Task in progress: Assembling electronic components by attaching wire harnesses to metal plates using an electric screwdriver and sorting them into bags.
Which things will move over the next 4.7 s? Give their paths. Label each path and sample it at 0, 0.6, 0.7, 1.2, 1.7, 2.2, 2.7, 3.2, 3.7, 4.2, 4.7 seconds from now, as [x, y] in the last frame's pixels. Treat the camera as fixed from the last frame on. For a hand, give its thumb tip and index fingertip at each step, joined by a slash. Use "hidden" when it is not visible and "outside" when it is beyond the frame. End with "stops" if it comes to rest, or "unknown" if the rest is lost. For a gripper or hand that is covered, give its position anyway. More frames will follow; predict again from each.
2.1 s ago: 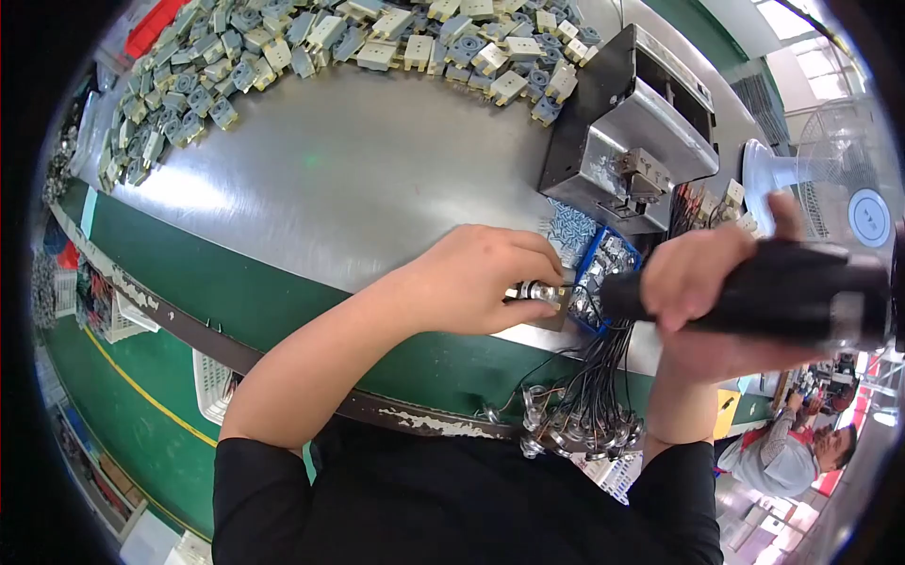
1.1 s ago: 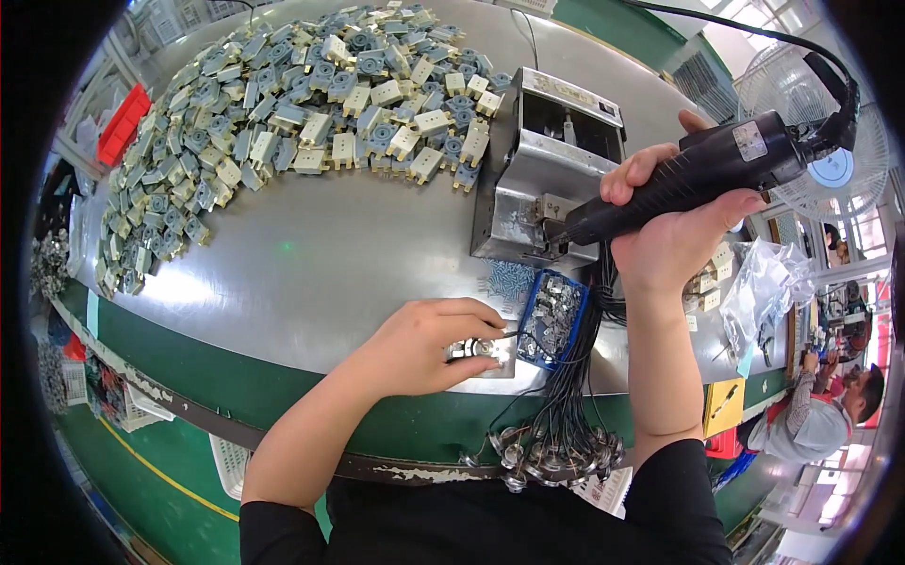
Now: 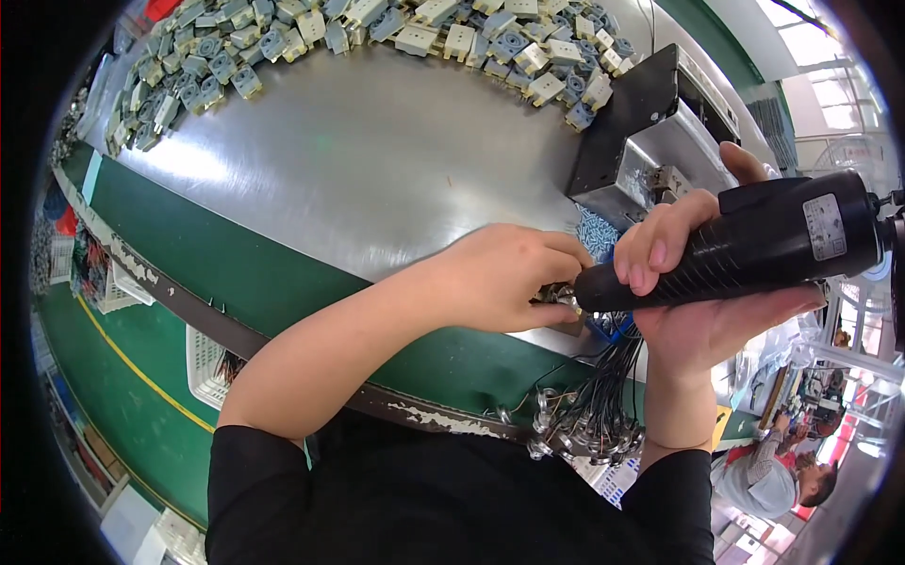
black electric screwdriver: [735, 247] [736, 266] [735, 280] [729, 301] [776, 289] [777, 219] stops
thermostat block with metal capsule and wire: [556, 294] [552, 294] [553, 293] [552, 292] [561, 295] [554, 324] [570, 312] [708, 338] [776, 279] stops
left hand: [565, 319]/[564, 289] [565, 320]/[565, 290] [566, 319]/[569, 291] [565, 318]/[567, 289] [563, 317]/[587, 285] [555, 335]/[568, 315] [568, 324]/[577, 304] [580, 380]/[601, 306] [561, 364]/[563, 340] [559, 382]/[559, 365] [571, 400]/[577, 384]
right hand: [840, 311]/[712, 124] [828, 346]/[706, 135] [818, 369]/[711, 148] [794, 410]/[713, 214] [847, 395]/[818, 157] [670, 282]/[678, 230] [577, 331]/[594, 295] [688, 315]/[726, 299] [757, 274]/[799, 283] [648, 349]/[647, 332] [648, 357]/[656, 345]

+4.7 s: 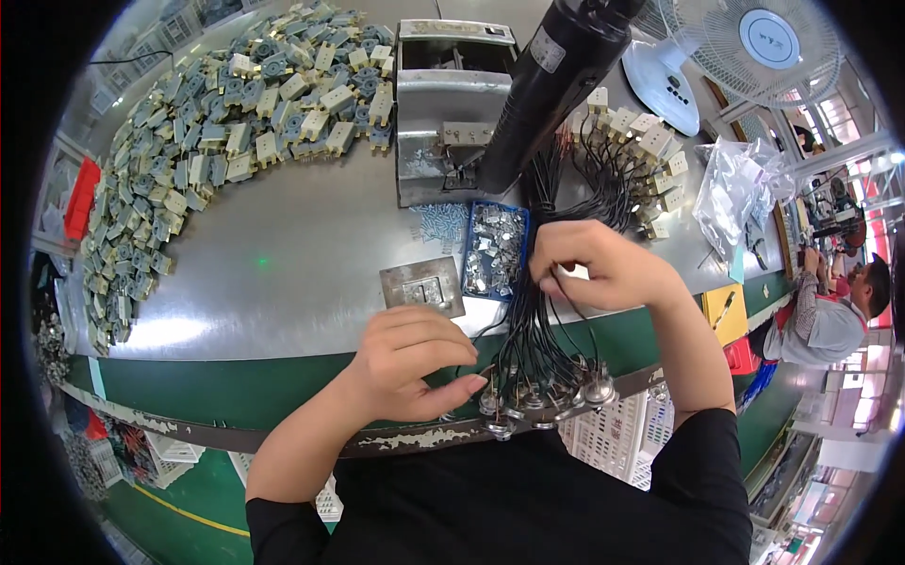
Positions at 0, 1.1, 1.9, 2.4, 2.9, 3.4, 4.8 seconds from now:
round metal capsule with black wire: [598, 388] [366, 347] [443, 317] [450, 333] [446, 331] [423, 286] hidden
left hand: [478, 377]/[468, 360] [360, 300]/[373, 338] [429, 313]/[461, 283] [448, 351]/[451, 318] [453, 347]/[458, 327] [432, 294]/[432, 273] [266, 263]/[252, 226]
right hand: [549, 297]/[553, 282] [439, 337]/[432, 325] [471, 304]/[467, 298] [459, 347]/[475, 322] [443, 301]/[439, 283] [471, 305]/[425, 266] [507, 256]/[505, 243]

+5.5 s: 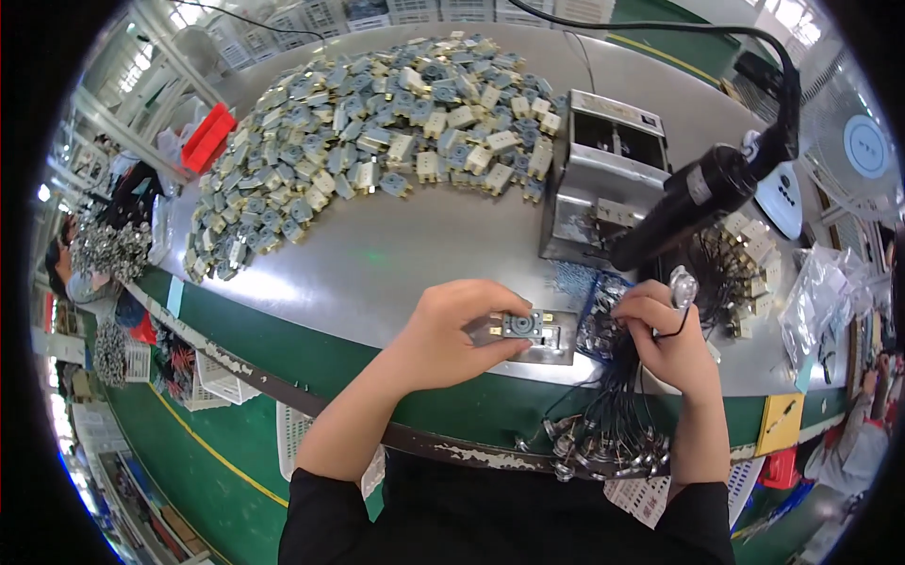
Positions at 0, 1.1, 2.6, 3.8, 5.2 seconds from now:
round metal capsule with black wire: [683, 288] [675, 338] [541, 334] stops
cream and gray thermostat block: [520, 325] [542, 338] [529, 338] [538, 339] [542, 340]
left hand: [519, 345]/[522, 314] [547, 294]/[546, 276] [547, 354]/[555, 317] [552, 353]/[554, 329] [551, 351]/[555, 326]
right hand: [635, 315]/[622, 311] [635, 345]/[621, 334] [579, 340]/[570, 326] [594, 336]/[570, 326] [579, 330]/[582, 304]

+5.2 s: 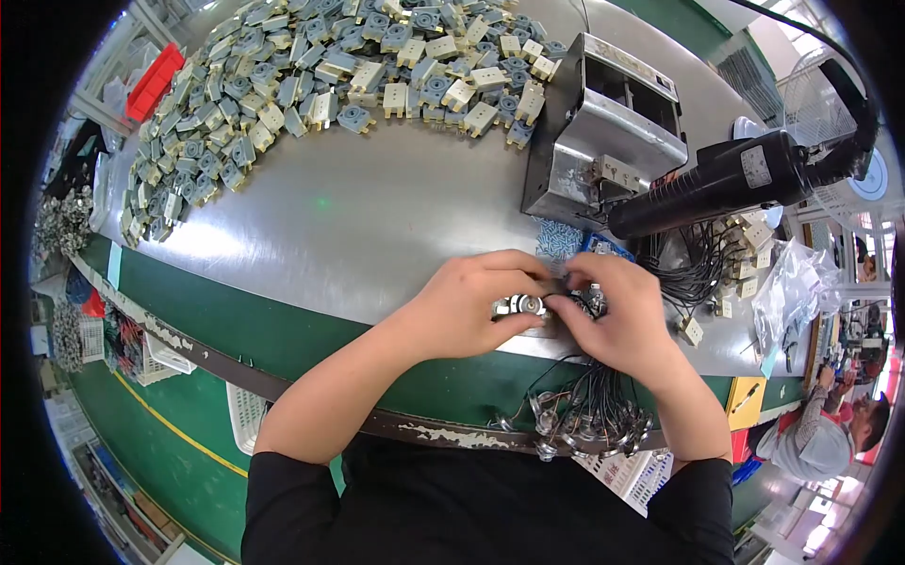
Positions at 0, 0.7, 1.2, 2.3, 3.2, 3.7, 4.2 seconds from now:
black electric screwdriver: [711, 184] [752, 150] [738, 139] [733, 143] [698, 250] [696, 262] [680, 300]
right hand: [566, 299]/[574, 270] [830, 198]/[732, 84] [805, 172]/[718, 80] [800, 190]/[703, 80] [769, 325]/[629, 150] [760, 353]/[634, 166] [694, 406]/[641, 249]

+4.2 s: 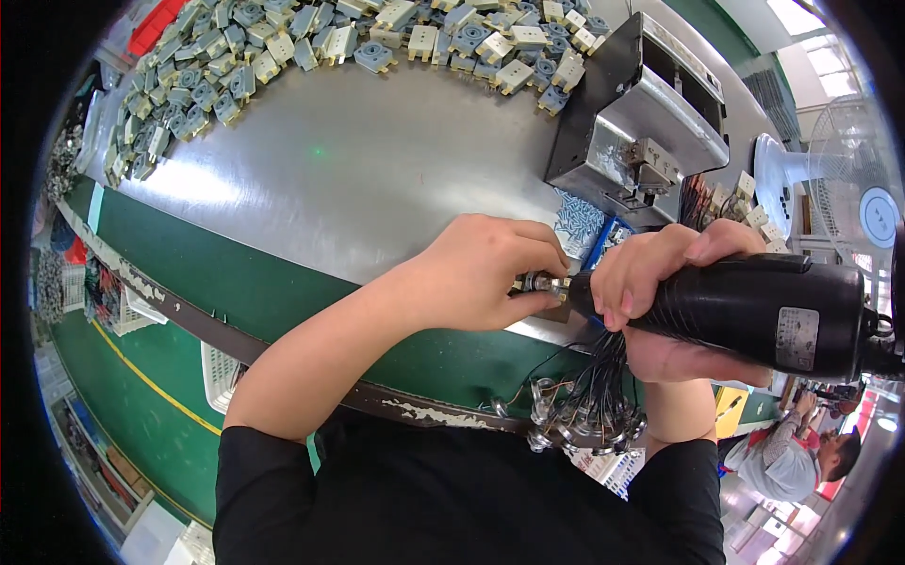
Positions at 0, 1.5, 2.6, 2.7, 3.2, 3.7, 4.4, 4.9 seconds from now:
black electric screwdriver: [728, 307] [778, 167] [718, 252] [717, 271] [705, 296] [753, 206] [770, 202] [770, 202]
round metal capsule with black wire: [542, 282] [531, 286] [537, 281] [536, 279] [534, 281] [544, 288] [545, 301] [585, 339]
cream and gray thermostat block: [536, 284] [522, 288] [533, 283] [532, 281] [531, 282] [536, 288] [528, 300] [572, 339]
left hand: [551, 305]/[555, 279] [534, 307]/[548, 280] [550, 304]/[554, 272] [545, 302]/[552, 273] [544, 304]/[555, 271] [545, 305]/[562, 274] [539, 312]/[545, 286] [561, 360]/[584, 283]
right hand: [736, 421]/[701, 245] [848, 224]/[762, 102] [801, 376]/[676, 132] [797, 374]/[674, 130] [799, 402]/[697, 103] [822, 279]/[736, 109] [556, 328]/[564, 286] [608, 340]/[617, 321]

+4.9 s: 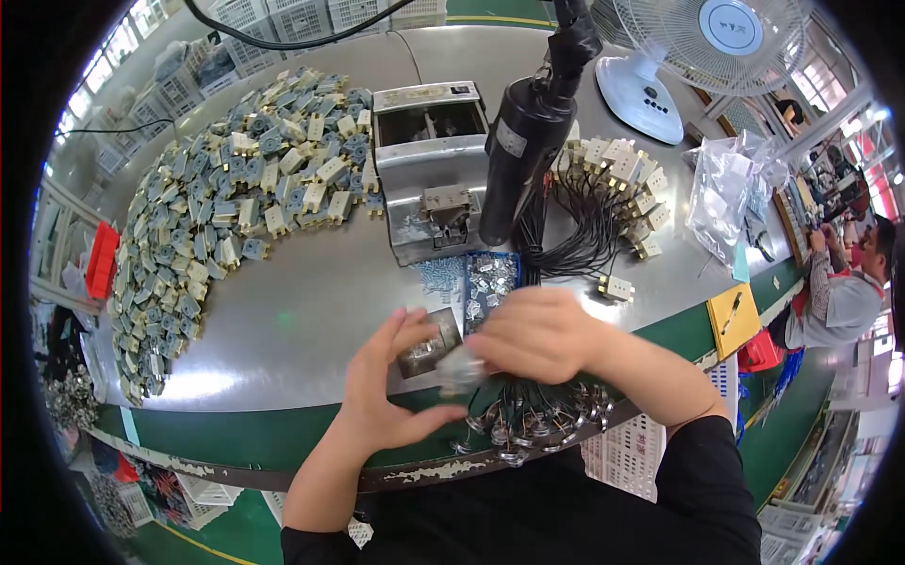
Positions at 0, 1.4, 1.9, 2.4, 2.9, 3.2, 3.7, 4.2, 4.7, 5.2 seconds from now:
cream and gray thermostat block: [458, 371] [624, 150] [624, 150] [624, 150] [624, 150] [624, 150] hidden hidden hidden hidden
round metal capsule with black wire: hidden hidden hidden hidden [559, 383] [474, 391] [396, 346] [402, 364] [438, 347] [448, 345]
round metal capsule with black wire: hidden [588, 384] [605, 381] [598, 386] [595, 381] [593, 417] hidden hidden hidden hidden
left hand: [464, 390]/[425, 332] [548, 435]/[564, 392] [579, 447]/[582, 396] [580, 448]/[579, 407] [576, 427]/[548, 376] [498, 394]/[485, 356] [365, 322]/[399, 322] [392, 342]/[414, 366] [442, 356]/[456, 333] [450, 357]/[462, 326]
right hand: [492, 356]/[477, 341] [582, 362]/[599, 359] [594, 348]/[602, 350] [583, 350]/[592, 352] [594, 319]/[576, 281] [546, 337]/[534, 299] [446, 343]/[442, 329] [468, 351]/[456, 346] [470, 345]/[463, 334] [467, 343]/[474, 332]

